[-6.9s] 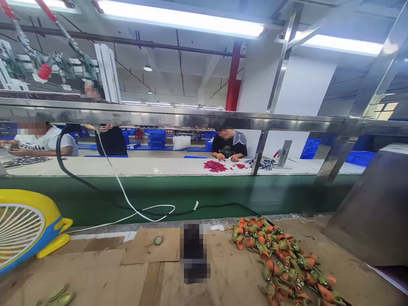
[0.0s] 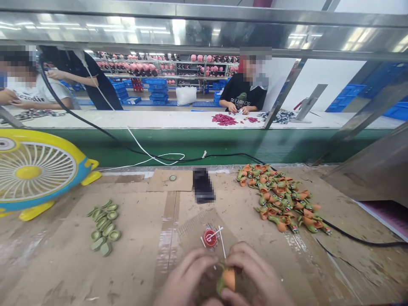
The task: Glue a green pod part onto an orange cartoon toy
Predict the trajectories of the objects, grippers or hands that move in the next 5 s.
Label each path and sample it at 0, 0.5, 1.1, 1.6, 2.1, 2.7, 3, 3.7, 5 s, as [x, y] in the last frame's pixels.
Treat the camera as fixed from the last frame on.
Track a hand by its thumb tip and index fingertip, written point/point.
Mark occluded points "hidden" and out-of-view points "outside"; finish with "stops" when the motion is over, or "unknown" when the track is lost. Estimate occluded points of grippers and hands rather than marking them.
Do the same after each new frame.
orange and green cartoon toy: [226, 279] [192, 260] [190, 257] [189, 260] [190, 259] [190, 259] [190, 259] hidden [194, 259]
left hand: outside/[218, 268] [196, 267]/[192, 251] [195, 262]/[189, 250] [195, 265]/[188, 252] stops
right hand: [223, 292]/[224, 274] [227, 232]/[225, 223] [214, 233]/[209, 239] [215, 235]/[211, 242] stops

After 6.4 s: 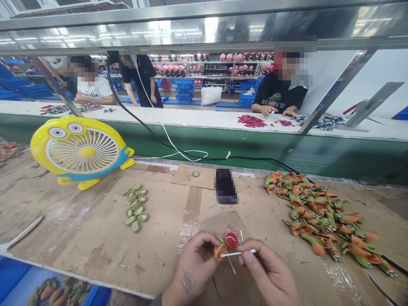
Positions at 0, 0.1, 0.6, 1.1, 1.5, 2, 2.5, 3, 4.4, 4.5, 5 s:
orange and green cartoon toy: [219, 251] [219, 250] [221, 255] [216, 247] [215, 241] [216, 241] [220, 244] [211, 243] [216, 248] [216, 248] [218, 251]
white cotton swab: [238, 253] [235, 253] [241, 253] [241, 246] [240, 241] [242, 239] [241, 247] [246, 239] [239, 248] [239, 246] [240, 245]
left hand: [226, 254]/[220, 249] [227, 253]/[220, 250] [228, 259]/[222, 249] [222, 256]/[219, 242] [219, 248]/[214, 234] [220, 247]/[214, 235] [226, 251]/[219, 238] [218, 249]/[213, 234] [222, 254]/[219, 239] [223, 255]/[220, 239] [224, 258]/[223, 243]

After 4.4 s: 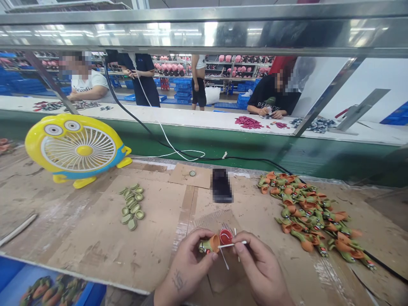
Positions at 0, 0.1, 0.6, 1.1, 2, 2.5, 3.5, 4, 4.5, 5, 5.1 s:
orange and green cartoon toy: [211, 245] [211, 245] [213, 247] [213, 248] [204, 234] [215, 237] [202, 232] [190, 231] [145, 269] [125, 264] [127, 265]
white cotton swab: [232, 245] [233, 243] [234, 242] [232, 243] [234, 234] [243, 238] [232, 235] stops
green pod part: [140, 215] [140, 215] [140, 215] [140, 215] [140, 215] [140, 215] [140, 215] [140, 215] [140, 215] [145, 226] [150, 249]
left hand: [217, 251]/[214, 236] [217, 252]/[215, 236] [218, 253]/[217, 240] [212, 244]/[215, 249] [207, 239]/[204, 229] [217, 242]/[212, 230] [204, 234]/[201, 225] [189, 233]/[189, 223] [135, 287]/[147, 258] [114, 280]/[122, 257] [124, 272]/[129, 252]
right hand: [236, 243]/[230, 246] [237, 243]/[230, 245] [239, 241]/[232, 246] [238, 244]/[232, 248] [235, 233]/[231, 237] [249, 235]/[243, 237] [245, 229]/[241, 221] [291, 226]/[294, 218] [167, 229]/[160, 218] [155, 219]/[148, 222] [177, 224]/[168, 224]

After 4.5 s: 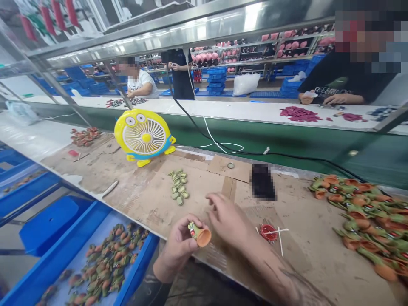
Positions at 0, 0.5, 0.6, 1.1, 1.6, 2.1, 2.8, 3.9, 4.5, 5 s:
orange and green cartoon toy: [200, 234] [183, 226] [184, 227] [194, 216] [199, 220] [231, 233] [269, 249] [273, 252] [269, 252] [273, 267]
green pod part: [186, 195] [193, 202] [200, 221] [211, 224] [222, 227] [342, 276] [353, 278] [299, 261] [286, 255] [290, 270]
left hand: [195, 243]/[199, 226] [178, 235]/[179, 221] [183, 232]/[184, 219] [193, 222]/[191, 211] [200, 226]/[198, 214] [232, 240]/[228, 227] [268, 258]/[264, 241] [282, 274]/[271, 247] [282, 281]/[271, 249] [292, 302]/[278, 263]
right hand: [211, 209]/[205, 199] [199, 199]/[193, 200] [219, 206]/[211, 206] [225, 232]/[217, 227] [229, 231]/[223, 227] [331, 275]/[333, 272] [350, 284]/[336, 262] [295, 272]/[295, 253] [285, 264]/[282, 248] [293, 275]/[288, 275]

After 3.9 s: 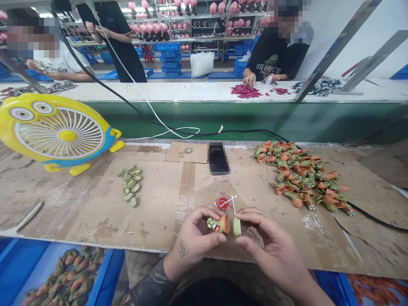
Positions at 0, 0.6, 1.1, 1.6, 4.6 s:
orange and green cartoon toy: [220, 224] [216, 226] [220, 238] [211, 221] hidden
green pod part: [237, 226] [226, 225] [230, 237] [219, 220] hidden
left hand: [227, 241]/[218, 221] [226, 248]/[216, 223] [234, 261]/[223, 233] [214, 224]/[210, 221] [134, 202]/[133, 196]
right hand: [237, 234]/[236, 219] [230, 231]/[225, 219] [235, 238]/[231, 240] [229, 231]/[219, 213] [271, 199]/[266, 194]

